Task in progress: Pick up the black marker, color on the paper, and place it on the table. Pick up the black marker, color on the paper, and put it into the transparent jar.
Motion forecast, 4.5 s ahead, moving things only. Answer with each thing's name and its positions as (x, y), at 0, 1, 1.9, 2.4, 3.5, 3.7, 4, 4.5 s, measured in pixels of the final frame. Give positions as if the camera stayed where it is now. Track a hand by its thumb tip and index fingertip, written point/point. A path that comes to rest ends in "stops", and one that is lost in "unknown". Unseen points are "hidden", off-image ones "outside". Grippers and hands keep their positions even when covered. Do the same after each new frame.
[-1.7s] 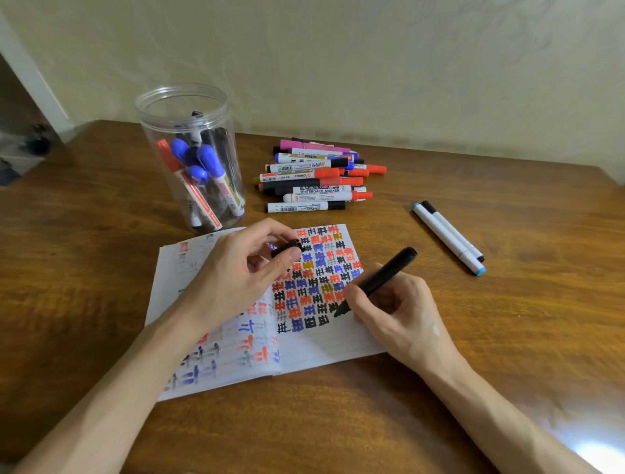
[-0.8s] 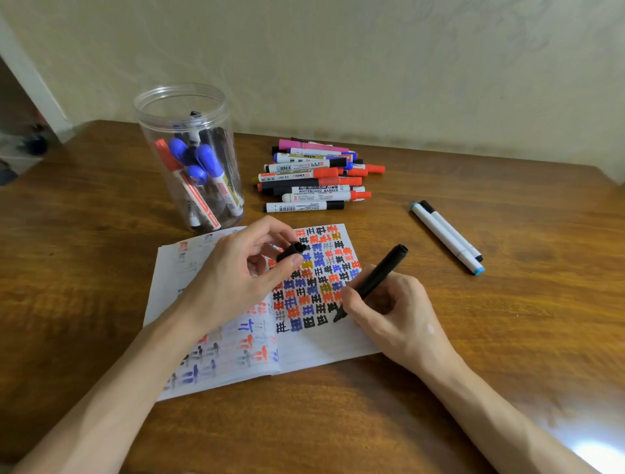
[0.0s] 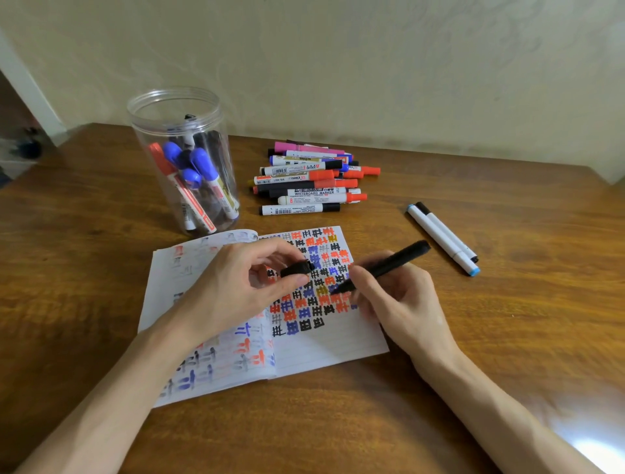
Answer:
all-black marker: (381, 268) (351, 265) (343, 271) (363, 260) (440, 236) (438, 234) (435, 247) (435, 247)
cap of the all-black marker: (296, 270) (294, 269) (293, 272) (315, 253) (415, 222) stops
black whiteboard marker with white barrel: (300, 208) (300, 208) (300, 208) (300, 208) (300, 208) (304, 212) (310, 220) (324, 239)
black cap of the whiteboard marker: (331, 207) (331, 207) (331, 207) (331, 207) (331, 207) (334, 213) (342, 219) (364, 261)
left hand: (305, 281)/(306, 262) (304, 281)/(311, 261) (304, 280)/(313, 260) (316, 269)/(325, 215) (284, 227)/(285, 194) (287, 225)/(283, 197) (288, 227)/(287, 205) (304, 229)/(292, 198)
right hand: (353, 269)/(351, 276) (358, 260)/(351, 269) (348, 279)/(343, 271) (355, 276)/(357, 265) (419, 243)/(431, 229) (408, 240)/(418, 229) (389, 245)/(399, 231) (330, 260)/(337, 236)

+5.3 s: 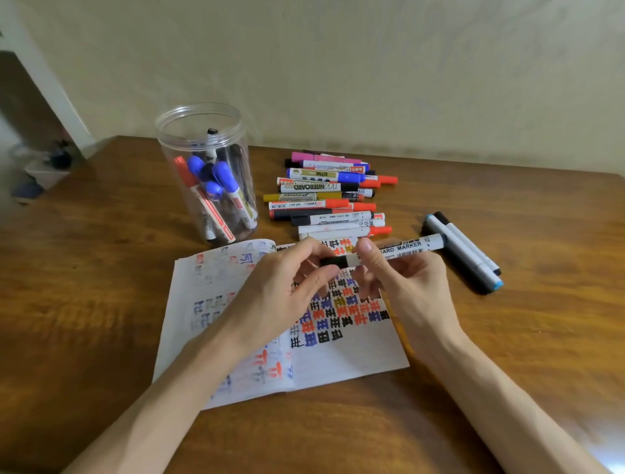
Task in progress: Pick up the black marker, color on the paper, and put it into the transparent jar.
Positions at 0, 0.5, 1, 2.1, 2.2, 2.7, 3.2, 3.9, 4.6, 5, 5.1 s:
black whiteboard marker with white barrel: (389, 252) (386, 258) (393, 263) (390, 259) (389, 260) (431, 239) (399, 290) stops
black cap of the whiteboard marker: (333, 262) (330, 272) (332, 278) (328, 270) (327, 272) (314, 267) (310, 258) (317, 265) stops
left hand: (337, 268)/(335, 259) (342, 275)/(349, 272) (339, 281)/(351, 276) (342, 272)/(343, 282) (340, 273)/(344, 281) (314, 247)/(318, 283) (322, 263)/(325, 254) (325, 271)/(327, 257) stops
right hand: (363, 244)/(362, 276) (359, 254)/(354, 274) (361, 263)/(357, 268) (361, 254)/(352, 267) (362, 256)/(352, 269) (398, 235)/(390, 255) (359, 295)/(362, 302) (358, 306)/(363, 316) (360, 306)/(366, 318) stops

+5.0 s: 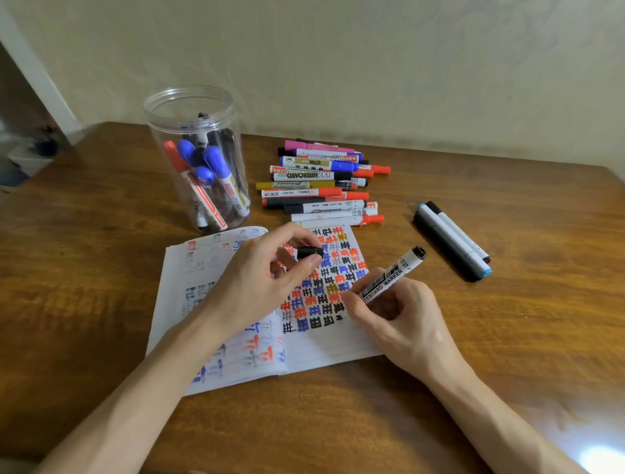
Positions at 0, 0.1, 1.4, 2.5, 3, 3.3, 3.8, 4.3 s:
black whiteboard marker with white barrel: (385, 280) (388, 277) (388, 278) (398, 271) (401, 211) (379, 209) (359, 223) (337, 236)
black cap of the whiteboard marker: (310, 252) (309, 251) (306, 248) (311, 255) (312, 245) (303, 240) (305, 241) (290, 235)
left hand: (318, 258)/(320, 246) (319, 258)/(320, 245) (315, 256)/(316, 242) (317, 266)/(318, 248) (316, 260)/(318, 236) (310, 252)/(307, 234) (313, 251)/(312, 233) (297, 246)/(305, 232)
right hand: (347, 297)/(355, 308) (350, 295)/(357, 306) (349, 293)/(357, 306) (358, 287)/(364, 301) (362, 216)/(359, 222) (345, 207)/(343, 226) (324, 227)/(324, 241) (352, 236)/(347, 239)

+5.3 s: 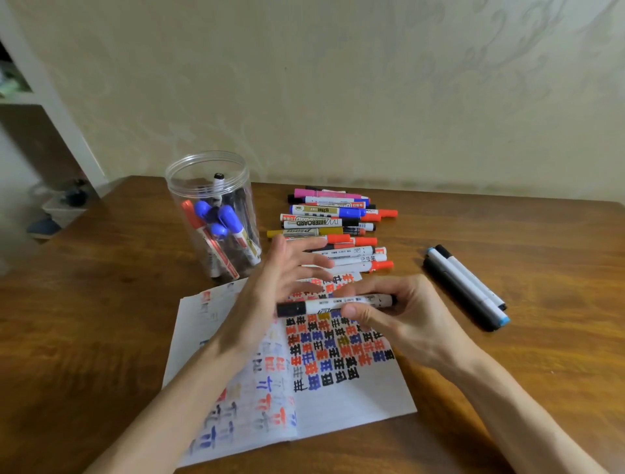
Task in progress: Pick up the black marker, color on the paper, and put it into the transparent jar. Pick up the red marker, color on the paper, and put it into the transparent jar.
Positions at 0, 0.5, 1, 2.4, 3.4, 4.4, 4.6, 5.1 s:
black whiteboard marker with white barrel: (337, 304) (331, 317) (340, 288) (211, 180) hidden hidden hidden hidden
black cap of the whiteboard marker: (291, 309) (287, 322) (295, 280) hidden hidden hidden hidden hidden
red marker with white barrel: (350, 269) (350, 269) (350, 269) (350, 269) (351, 269) (362, 265) (363, 265) (369, 266)
left hand: (283, 239)/(326, 243) (297, 252)/(339, 271) (322, 287)/(319, 275) (201, 156)/(216, 182) (317, 287)/(321, 266) (332, 301)/(333, 287) (339, 305)/(341, 294) (347, 308)/(346, 284)
right hand: (349, 311)/(339, 297) (329, 320)/(323, 312) (347, 301)/(341, 282) (330, 271)/(331, 237) (372, 276)/(375, 256) (378, 250)/(398, 229) (358, 260)/(392, 221) (376, 251)/(409, 221)

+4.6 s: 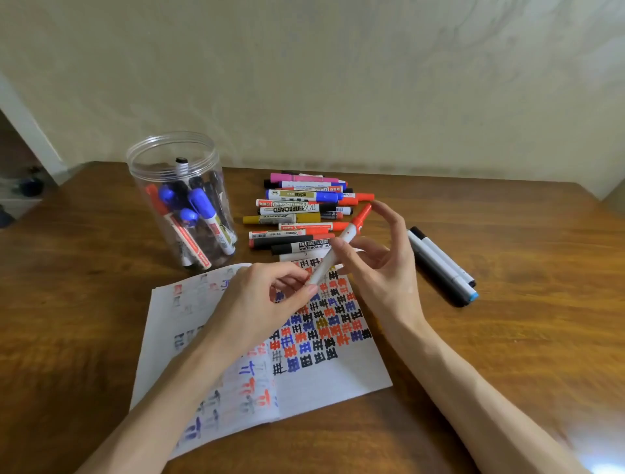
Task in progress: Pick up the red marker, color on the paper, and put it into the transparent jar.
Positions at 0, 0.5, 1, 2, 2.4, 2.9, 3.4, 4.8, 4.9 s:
red marker with white barrel: (339, 247) (345, 248) (343, 250) (371, 255) (385, 300) (387, 304) (390, 303) (386, 309) (385, 310)
left hand: (316, 287)/(318, 277) (324, 290)/(322, 266) (321, 286)/(319, 267) (310, 296)/(310, 264) (295, 308)/(299, 285) (291, 309)/(296, 295) stops
right hand: (334, 243)/(367, 203) (351, 232)/(384, 202) (356, 232)/(375, 219) (348, 256)/(344, 265) (355, 309)/(356, 318) (354, 320)/(357, 325) (357, 321)/(360, 326) (352, 327)/(355, 333) (351, 328)/(354, 334)

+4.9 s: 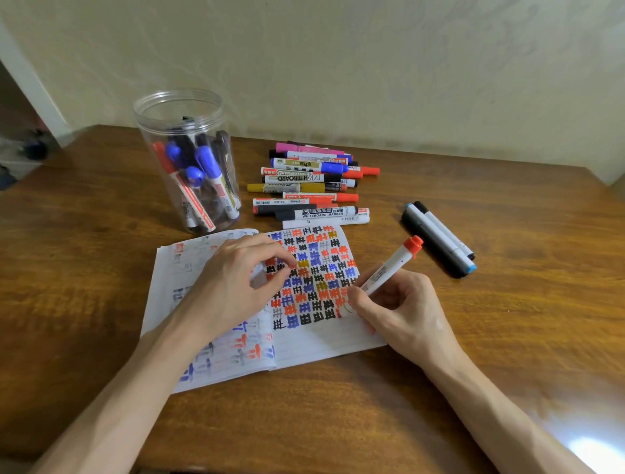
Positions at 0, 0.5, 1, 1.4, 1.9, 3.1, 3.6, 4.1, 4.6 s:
red marker with white barrel: (384, 273) (386, 270) (387, 269) (394, 255) (351, 231) (348, 223) (294, 202) (157, 30) (127, 34)
left hand: (291, 270)/(296, 261) (290, 270)/(297, 260) (290, 271)/(297, 261) (290, 271)/(297, 260) (292, 271)/(297, 259) (288, 264)/(296, 257) (303, 201)/(306, 193) (154, 17)/outside (118, 21)/outside
right hand: (350, 289)/(353, 295) (351, 287)/(354, 291) (353, 286)/(355, 292) (362, 260)/(358, 255) (325, 243)/(370, 175) (324, 239)/(370, 165) (287, 250)/(317, 165) (285, 196)/(288, 165) (264, 213)/(261, 185)

